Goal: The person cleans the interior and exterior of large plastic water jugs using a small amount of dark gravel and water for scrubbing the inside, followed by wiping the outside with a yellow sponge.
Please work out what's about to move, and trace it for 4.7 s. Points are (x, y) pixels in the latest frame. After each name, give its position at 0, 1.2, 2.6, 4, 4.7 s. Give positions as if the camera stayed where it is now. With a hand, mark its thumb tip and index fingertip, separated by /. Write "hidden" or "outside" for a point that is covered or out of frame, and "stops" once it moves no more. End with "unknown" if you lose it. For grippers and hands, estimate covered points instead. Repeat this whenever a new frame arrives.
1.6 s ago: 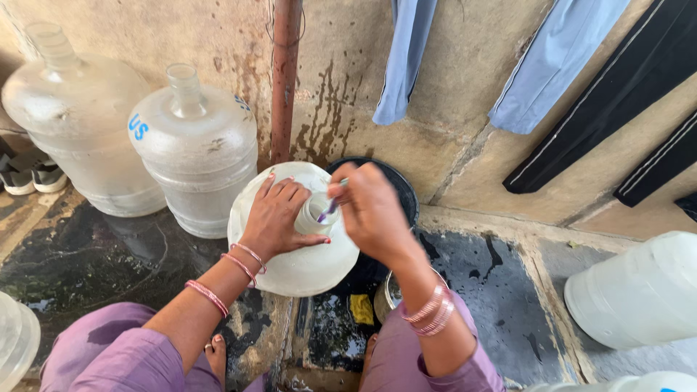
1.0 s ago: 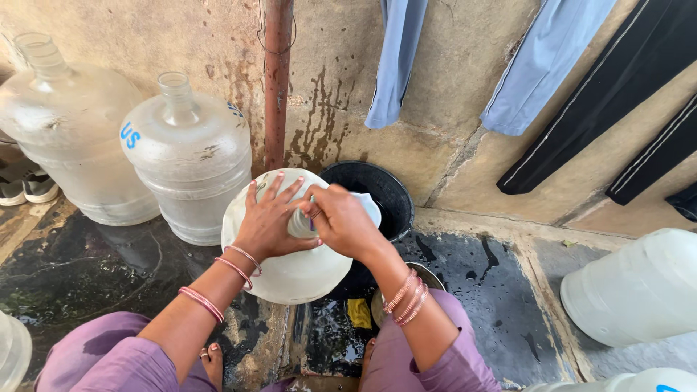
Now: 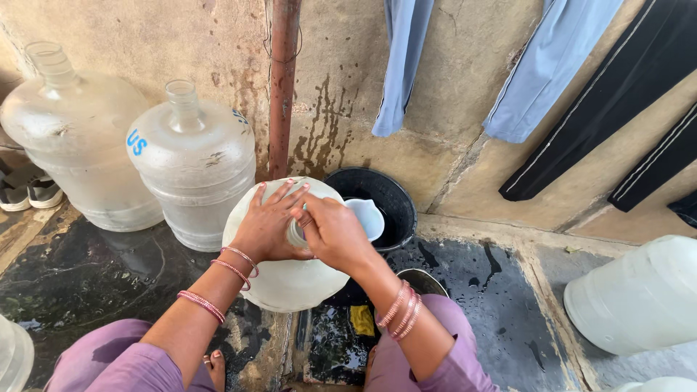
purple and teal toothbrush: (304, 219) (310, 220) (309, 221) (324, 217) (313, 213)
left hand: (311, 260)/(311, 198) (308, 251)/(307, 202) (314, 253)/(306, 198) (317, 259)/(309, 197) (321, 241)/(310, 201)
right hand: (294, 212)/(299, 210) (305, 210)/(311, 212) (298, 212)/(305, 214) (322, 198)/(326, 203) (306, 204)/(313, 210)

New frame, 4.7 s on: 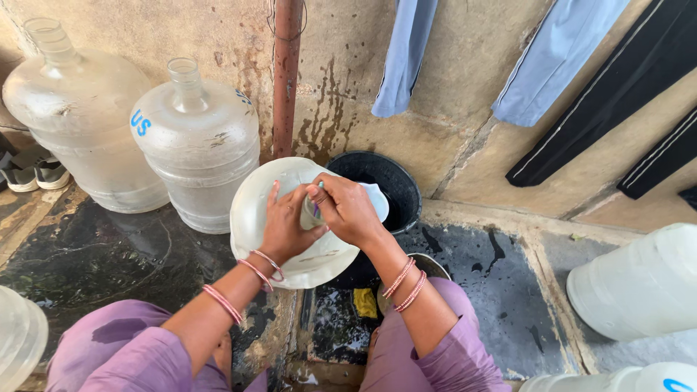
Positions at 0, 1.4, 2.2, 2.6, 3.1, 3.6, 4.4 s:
purple and teal toothbrush: (317, 198) (336, 216) (321, 213) (338, 209) (333, 208) (336, 206) (314, 213)
left hand: (325, 227)/(314, 188) (323, 246)/(320, 207) (319, 245)/(320, 203) (307, 240)/(319, 195) (307, 240)/(318, 201) (310, 239)/(321, 204) (315, 238)/(317, 204)
right hand: (310, 189)/(317, 195) (339, 205)/(342, 207) (313, 199)/(318, 202) (349, 196)/(348, 201) (340, 192)/(343, 199) (340, 197)/(343, 197) (310, 207)/(311, 204)

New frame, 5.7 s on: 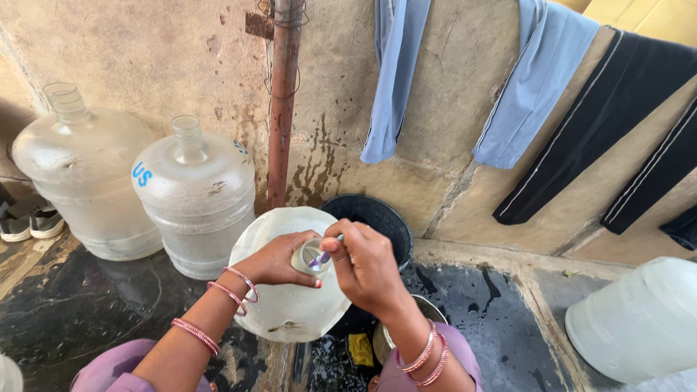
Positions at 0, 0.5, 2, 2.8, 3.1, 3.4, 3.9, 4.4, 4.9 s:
purple and teal toothbrush: (327, 254) (330, 245) (341, 251) (321, 254) (333, 249) (324, 252) stops
left hand: (317, 287)/(320, 250) (325, 277)/(314, 223) (313, 285)/(325, 253) (306, 292)/(318, 237) (316, 288)/(320, 236) (318, 287)/(320, 238) (314, 285)/(317, 241) (315, 286)/(312, 237) (319, 281)/(309, 225)
right hand: (329, 242)/(333, 246) (337, 233)/(340, 237) (350, 233)/(351, 241) (322, 235)/(322, 239) (336, 230)/(338, 237) (317, 232)/(323, 237) (317, 235)/(321, 239) (315, 236)/(318, 239) (320, 238)/(324, 240)

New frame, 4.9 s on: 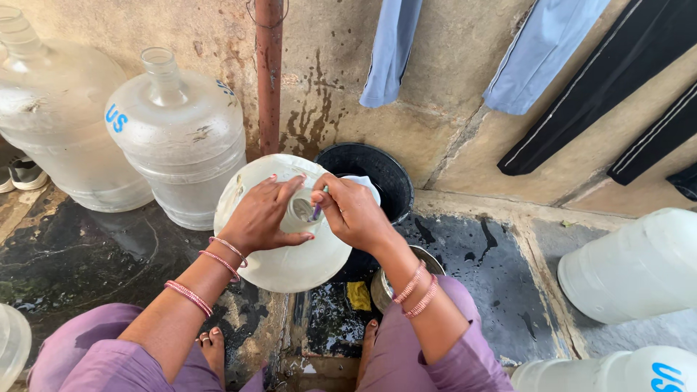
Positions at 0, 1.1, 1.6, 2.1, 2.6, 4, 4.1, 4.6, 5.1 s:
left hand: (312, 238)/(300, 178) (311, 233)/(295, 183) (313, 229)/(298, 183) (304, 243)/(312, 196) (303, 240)/(308, 195) (307, 242)/(319, 185) (305, 244)/(324, 194) stops
right hand: (313, 193)/(318, 195) (307, 196)/(314, 198) (307, 196)/(314, 196) (335, 186)/(337, 188) (333, 187)/(332, 188) (309, 197)/(320, 199) (310, 199)/(320, 202) (318, 196)/(323, 186) (321, 201)/(321, 196)

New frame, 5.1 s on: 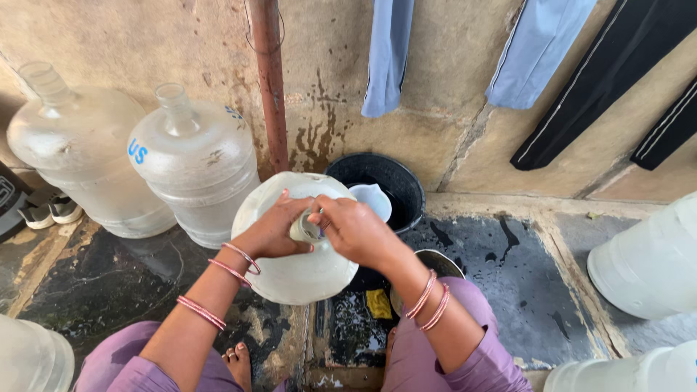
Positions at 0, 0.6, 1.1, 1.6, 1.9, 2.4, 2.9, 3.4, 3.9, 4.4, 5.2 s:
large translucent plastic water jug: (296, 240) (292, 235) (294, 230) (290, 213) (279, 208) (265, 218) (252, 234) (250, 235) (262, 235) (267, 228) (256, 234)
purple and teal toothbrush: (319, 220) (320, 218) (443, 223) (416, 283) stops
yellow sponge: (378, 304) (378, 304) (378, 304) (375, 293) (372, 295) (344, 204) (282, 198) (299, 196) (313, 178) (305, 230) (265, 224)
left hand: (310, 251)/(324, 205) (306, 251)/(319, 206) (304, 242)/(308, 200) (290, 216)/(280, 175) (278, 200)/(256, 165) (270, 180)/(242, 162) (264, 200)/(252, 179) (259, 179)/(243, 172) (275, 177)/(264, 170) (283, 165)/(265, 160) (279, 179)/(259, 169)
right hand: (314, 215)/(313, 211) (331, 217)/(321, 209) (441, 195)/(446, 202) (376, 301)/(376, 296) (374, 299)/(374, 298) (351, 212)/(348, 209) (282, 212)/(280, 188) (294, 210)/(309, 191) (309, 190)/(318, 171) (276, 259)/(294, 225) (213, 272)/(221, 234)

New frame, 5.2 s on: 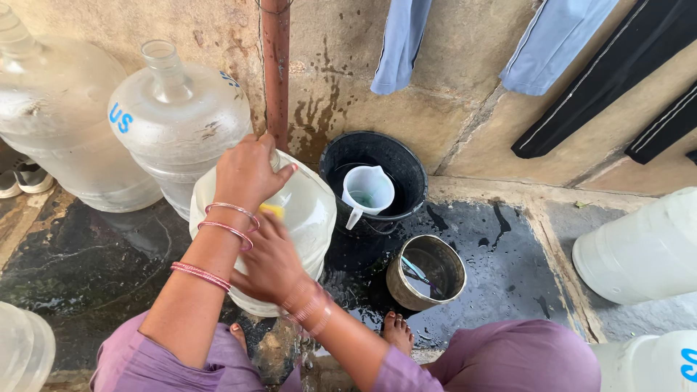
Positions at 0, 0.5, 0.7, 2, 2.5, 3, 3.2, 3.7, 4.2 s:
large translucent plastic water jug: (267, 229) (273, 229) (265, 237) (253, 226) (260, 235) (256, 234) (255, 232) (238, 237) (233, 237)
yellow sponge: (271, 215) (308, 232) (291, 214) (287, 222) (295, 210) (339, 230) (307, 205) (354, 242) (319, 212)
left hand: (293, 168)/(270, 155) (229, 150)/(218, 150) (221, 171)/(209, 166) (192, 171)/(184, 167) (202, 169)/(189, 163) (183, 174)/(178, 170) (185, 178)/(180, 170) (151, 183)/(138, 185) (146, 187)/(137, 191)
right hand: (221, 272)/(228, 229) (289, 278)/(311, 228) (270, 267)/(290, 213) (258, 274)/(279, 215) (280, 264)/(293, 209) (343, 225)/(334, 232) (318, 209)/(306, 206) (369, 232)/(338, 239) (319, 220)/(318, 209)

